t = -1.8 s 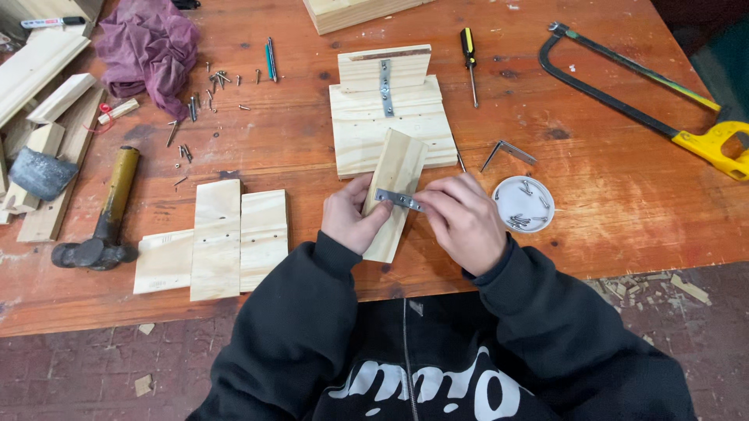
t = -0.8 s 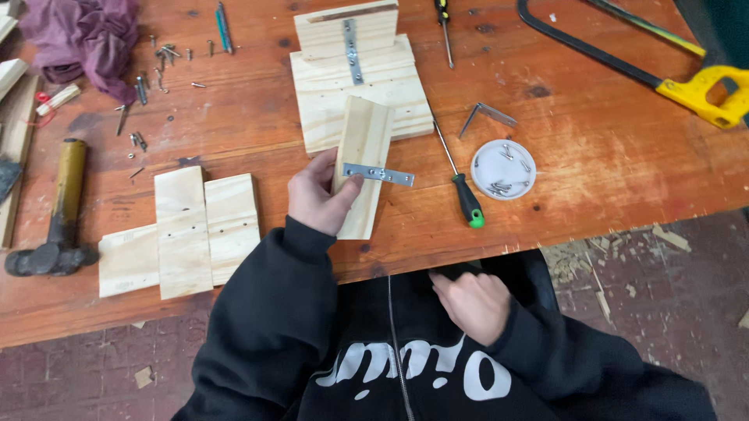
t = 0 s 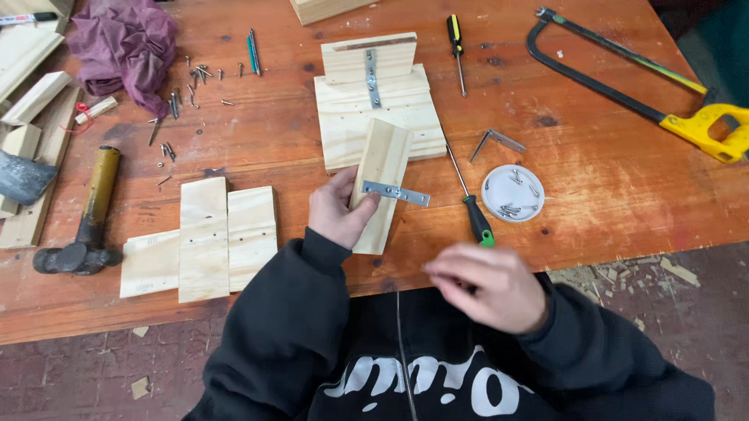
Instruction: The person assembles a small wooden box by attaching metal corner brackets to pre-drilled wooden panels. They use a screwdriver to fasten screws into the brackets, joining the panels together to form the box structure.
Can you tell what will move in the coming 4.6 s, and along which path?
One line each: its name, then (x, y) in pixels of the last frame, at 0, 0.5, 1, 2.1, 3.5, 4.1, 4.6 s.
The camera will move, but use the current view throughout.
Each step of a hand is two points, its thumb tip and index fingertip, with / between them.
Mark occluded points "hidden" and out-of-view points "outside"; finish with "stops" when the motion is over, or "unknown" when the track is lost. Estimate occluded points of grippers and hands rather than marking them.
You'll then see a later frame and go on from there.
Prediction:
small wooden panel with metal bracket: (380, 185) (382, 174) (381, 170) (373, 175) (364, 158) (368, 160) (373, 162)
green and black screwdriver: (469, 200) (469, 200) (469, 200) (469, 202) (470, 224) (477, 218) (481, 219)
left hand: (378, 194)/(369, 166) (376, 198)/(371, 165) (373, 199)/(369, 165) (372, 190)/(359, 161) (357, 192)/(347, 161) (363, 191)/(356, 167) (367, 196)/(359, 170)
right hand: (434, 277)/(427, 275) (381, 195)/(376, 196) (374, 190)/(375, 187) (463, 229)/(474, 209) (474, 231)/(469, 216) (484, 217)/(480, 212) (490, 217)/(490, 215)

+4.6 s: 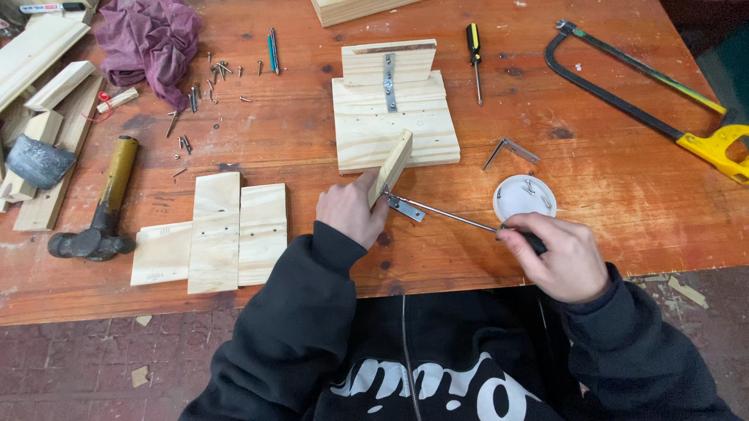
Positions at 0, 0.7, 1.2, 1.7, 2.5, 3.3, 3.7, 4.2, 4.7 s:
small wooden panel with metal bracket: (391, 168) (389, 167) (388, 166) (389, 167) (396, 174) (403, 180) stops
green and black screwdriver: (497, 232) (495, 232) (494, 230) (498, 225) (497, 242) (513, 258) (556, 217) (487, 190) (489, 131)
left hand: (383, 202)/(376, 176) (382, 199)/(375, 176) (381, 199)/(373, 174) (382, 199)/(375, 176) (386, 206)/(383, 176) (392, 209)/(391, 182) (397, 213)/(384, 198) (393, 212)/(380, 197) (397, 216)/(385, 203)
right hand: (506, 230)/(506, 227) (498, 237)/(506, 232) (499, 234)/(503, 228) (502, 228)/(506, 218) (506, 242)/(494, 236) (497, 260)/(484, 243) (533, 225)/(535, 208) (476, 196)/(490, 194) (475, 188)/(489, 185)

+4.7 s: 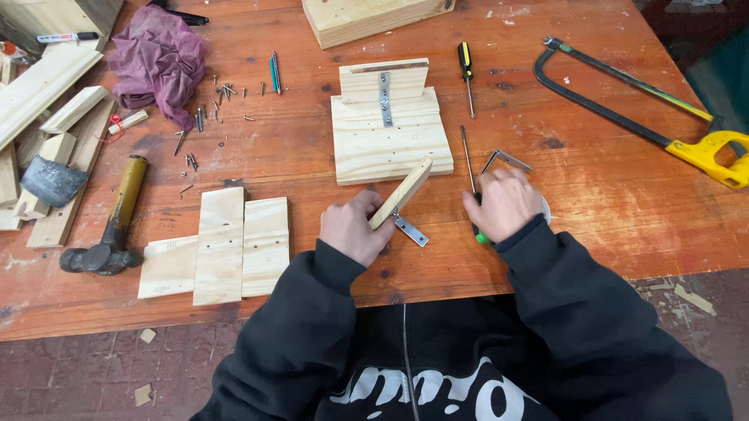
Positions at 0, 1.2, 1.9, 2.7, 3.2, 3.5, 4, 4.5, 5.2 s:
small wooden panel with metal bracket: (401, 194) (385, 158) (343, 136) (348, 123) (357, 137) (346, 147) stops
wooden base with attached upright side: (390, 123) (390, 123) (400, 133) (402, 178) (385, 197) stops
left hand: (394, 225)/(382, 213) (371, 195)/(359, 178) (335, 176)/(324, 165) (335, 161)/(326, 148) (340, 157)/(337, 139) (339, 160)/(336, 141) (346, 171)/(343, 169) (369, 198)/(365, 180) (368, 196)/(368, 177)
right hand: (470, 197)/(483, 194) (439, 176)/(449, 145) (405, 229)/(409, 189) (374, 295)/(361, 249) (399, 211)/(391, 189) (370, 156)/(354, 124) (356, 144)/(353, 128) (352, 139)/(351, 122) (361, 136)/(351, 120)

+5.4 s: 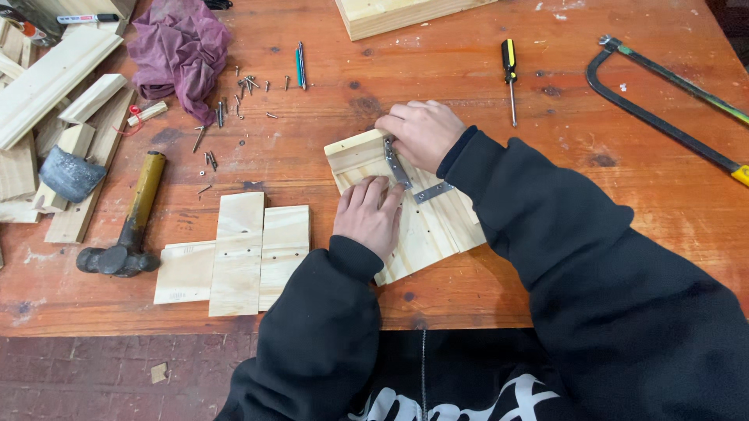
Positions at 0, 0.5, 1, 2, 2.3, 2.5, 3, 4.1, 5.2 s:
small wooden panel with metal bracket: (374, 151) (375, 150) (421, 164) stops
wooden base with attached upright side: (415, 218) (417, 217) (425, 209) (452, 242) (456, 242) (456, 241) (457, 244) (451, 239) (442, 243)
small metal screw: hidden hidden hidden hidden hidden hidden hidden (588, 233) (430, 208)
left hand: (398, 210)/(401, 189) (398, 211)/(402, 189) (402, 210)/(406, 179) (422, 238)/(426, 212) (423, 239)/(429, 218) (424, 238)/(428, 219) (423, 238)/(429, 223) (419, 237)/(426, 218) (410, 236)/(422, 216)
right hand: (394, 144)/(384, 126) (394, 145)/(384, 121) (509, 224)/(508, 206) (563, 258)/(556, 246) (556, 259)/(550, 255) (557, 258)/(558, 258) (563, 246)/(563, 234) (574, 226)/(572, 225) (430, 202)/(432, 204)

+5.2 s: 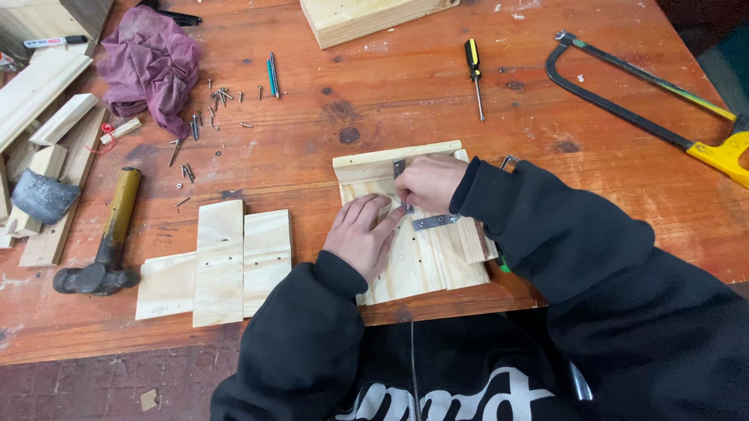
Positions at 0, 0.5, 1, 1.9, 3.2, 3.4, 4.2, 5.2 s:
green and black screwdriver: (502, 262) (502, 262) (502, 262) (502, 262) (453, 147) (450, 146) (435, 146) (415, 147)
right hand: (408, 200)/(410, 201) (416, 203)/(409, 206) (415, 208)/(408, 203) (509, 247)/(510, 238) (475, 125)/(494, 72) (471, 124)/(491, 72) (434, 127)/(459, 82) (431, 140)/(434, 91)

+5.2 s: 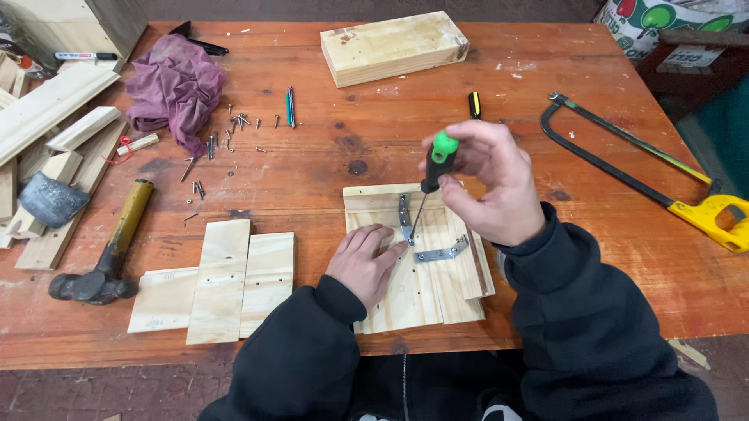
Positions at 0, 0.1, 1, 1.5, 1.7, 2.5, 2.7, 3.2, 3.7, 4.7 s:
right hand: (442, 177)/(449, 135) (425, 179)/(448, 135) (440, 180)/(461, 139) (450, 166)/(477, 134) (450, 175)/(469, 136) (446, 175)/(453, 130) (435, 172)/(445, 126) (455, 167)/(467, 123) (445, 175)/(469, 139) (440, 169)/(463, 130)

